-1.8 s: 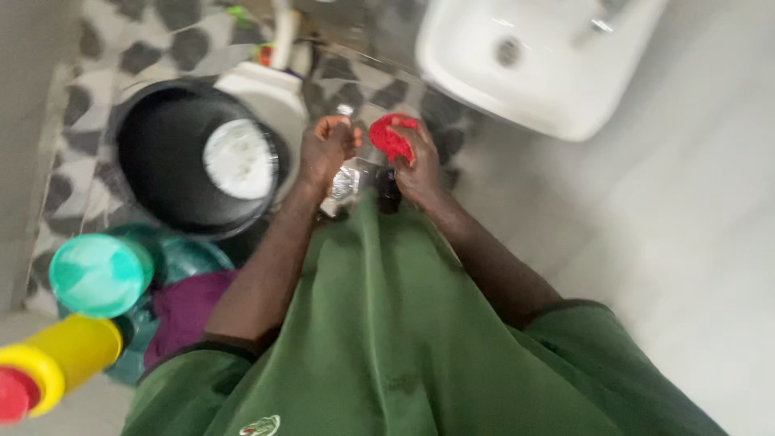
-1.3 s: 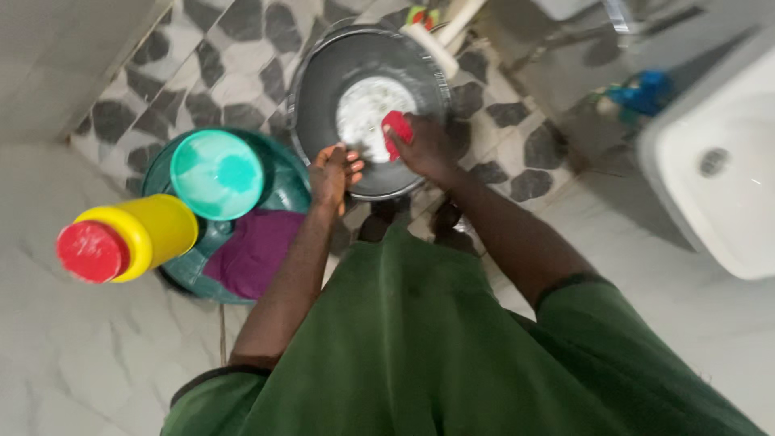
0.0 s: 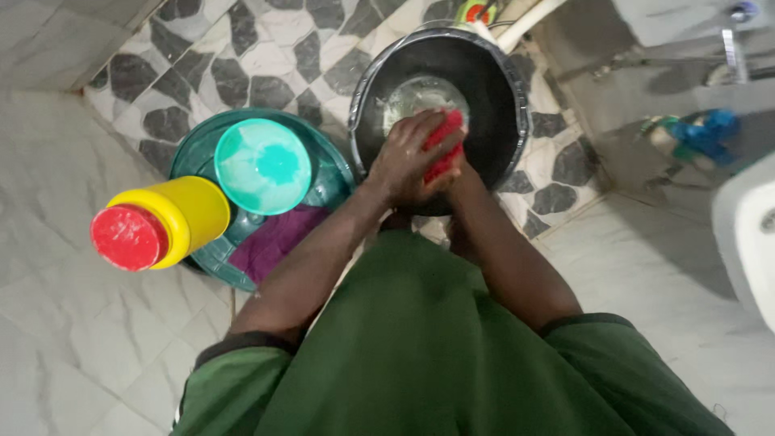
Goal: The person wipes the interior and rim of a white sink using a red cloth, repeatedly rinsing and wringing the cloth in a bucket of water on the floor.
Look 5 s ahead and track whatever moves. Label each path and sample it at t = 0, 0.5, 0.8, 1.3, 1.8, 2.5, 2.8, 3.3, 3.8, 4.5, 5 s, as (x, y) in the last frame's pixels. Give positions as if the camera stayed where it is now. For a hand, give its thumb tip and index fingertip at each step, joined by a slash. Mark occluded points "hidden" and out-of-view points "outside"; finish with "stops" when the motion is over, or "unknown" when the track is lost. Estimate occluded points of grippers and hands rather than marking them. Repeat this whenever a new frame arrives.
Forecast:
red cloth: (444, 143) (430, 139) (487, 143) (661, 211) (668, 233) (648, 243) (769, 293) (658, 201) (747, 294) (704, 207) (677, 176)
left hand: (455, 175)/(461, 131) (419, 104)/(433, 117) (459, 124)/(468, 116) (630, 222)/(635, 217) (632, 178)/(627, 168) (674, 204)/(640, 188) (678, 206)/(640, 182) (655, 171)/(638, 145) (664, 180)/(666, 149) (628, 204)/(733, 127) (633, 191)/(733, 143)
right hand: (416, 126)/(403, 125) (449, 106)/(446, 111) (530, 126)/(508, 122) (708, 249)/(690, 203) (737, 249)/(711, 211) (709, 248)/(686, 236) (737, 281)/outside (638, 199)/(669, 183) (716, 288)/(748, 290) (671, 204)/(683, 212) (684, 187)/(728, 158)

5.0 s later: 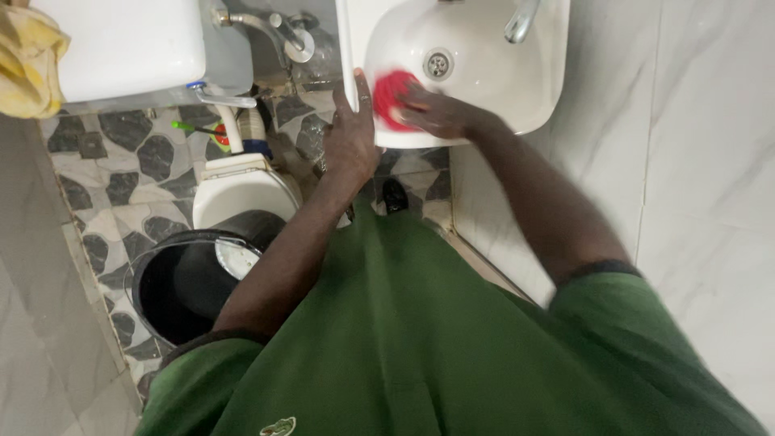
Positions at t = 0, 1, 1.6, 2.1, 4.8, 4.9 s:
red cloth: (395, 99) (457, 40) (468, 57) (472, 58) (333, 16) (364, 19)
left hand: (365, 144)/(352, 72) (386, 153)/(365, 88) (382, 157)/(364, 96) (393, 158)/(370, 99) (351, 91)/(345, 76) (352, 93)/(347, 77)
right hand: (396, 104)/(410, 57) (416, 81)/(452, 32) (442, 92)/(459, 60) (442, 94)/(468, 45) (341, 22)/outside unknown

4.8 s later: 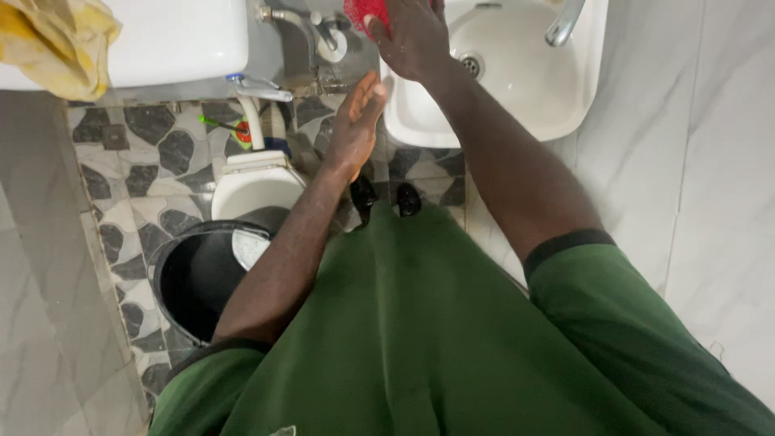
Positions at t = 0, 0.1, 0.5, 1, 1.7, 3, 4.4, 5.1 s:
red cloth: (366, 13) (396, 18) (504, 36) (493, 57) (467, 56) (450, 78) (265, 277) (281, 304)
left hand: (380, 89)/(372, 74) (381, 91)/(374, 75) (386, 100)/(381, 85) (390, 101)/(382, 84) (391, 103)/(383, 86) (464, 105)/(450, 110) (256, 316)/(268, 304) (247, 340)/(257, 328)

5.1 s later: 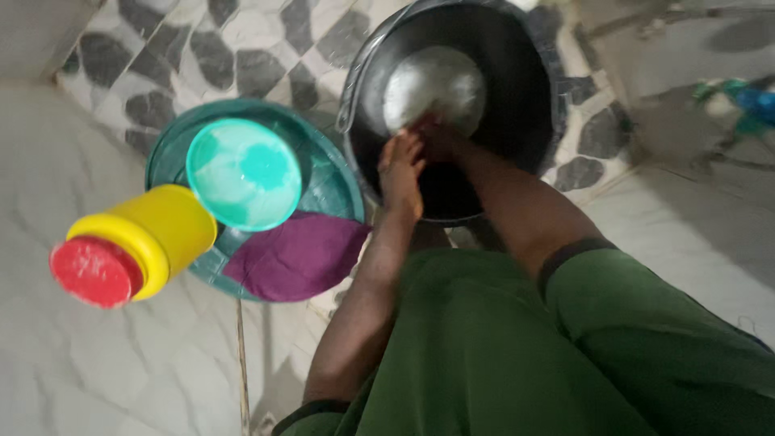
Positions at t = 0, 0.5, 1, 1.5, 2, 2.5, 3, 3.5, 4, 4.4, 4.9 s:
red cloth: (420, 122) (469, 120) (498, 112) (522, 87) (552, 55) (696, 68) outside outside outside outside outside
left hand: (401, 135)/(406, 128) (448, 81)/(468, 82) (510, 63)/(491, 67) (548, 82)/(565, 65) outside/(533, 23) (711, 84)/(719, 13) outside outside outside outside outside
right hand: (415, 147)/(410, 136) (488, 113)/(473, 111) (524, 47)/(486, 59) (513, 38)/(502, 40) (568, 17)/(561, 39) (771, 53)/(719, 42) outside outside outside outside outside

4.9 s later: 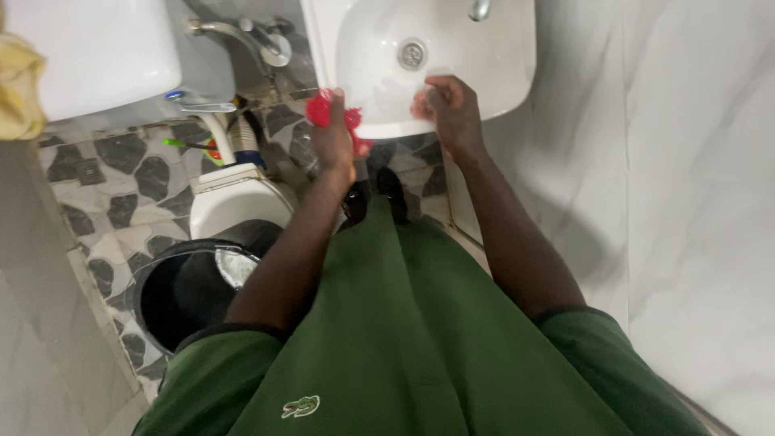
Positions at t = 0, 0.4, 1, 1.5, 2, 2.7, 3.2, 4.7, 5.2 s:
red cloth: (332, 116) (369, 144) (362, 145) (427, 142) (436, 135) (515, 41) outside (489, 135) (497, 139)
left hand: (338, 93)/(342, 102) (345, 132)/(376, 127) (338, 117)/(339, 120) (341, 117)/(343, 131) (344, 119)/(327, 111) (339, 95)/(305, 81) (345, 81)/(318, 70) (320, 32)/(309, 40) (327, 68)/(311, 67)
right hand: (430, 88)/(426, 83) (406, 143)/(399, 150) (370, 140)/(358, 132) (449, 128)/(442, 123) (464, 114)/(439, 104) (515, 70)/(525, 30) outside (518, 89)/(507, 91) (535, 109)/(511, 115)

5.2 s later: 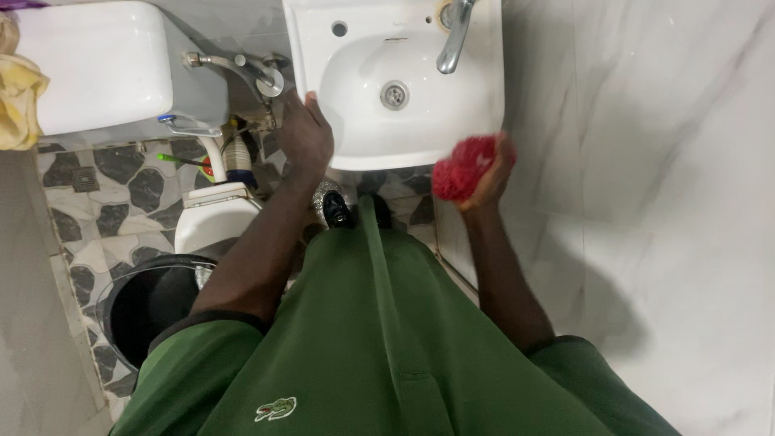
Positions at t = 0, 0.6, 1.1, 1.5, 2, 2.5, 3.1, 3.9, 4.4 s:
red cloth: (469, 167) (356, 124) (365, 100) (416, 74) (427, 75) (431, 71) (389, 114) outside outside
left hand: (312, 95)/(298, 93) (333, 112)/(299, 97) (336, 110)/(301, 91) (336, 110)/(306, 94) (339, 109)/(311, 90) (339, 106)/(311, 89) (339, 103)/(312, 88) (347, 112)/(314, 99) (349, 114)/(315, 102)
right hand: (502, 141)/(482, 145) (365, 126)/(368, 116) (354, 129)/(363, 99) (382, 116)/(398, 84) (391, 125)/(406, 83) (419, 117)/(428, 93) (369, 130)/(381, 126) outside outside

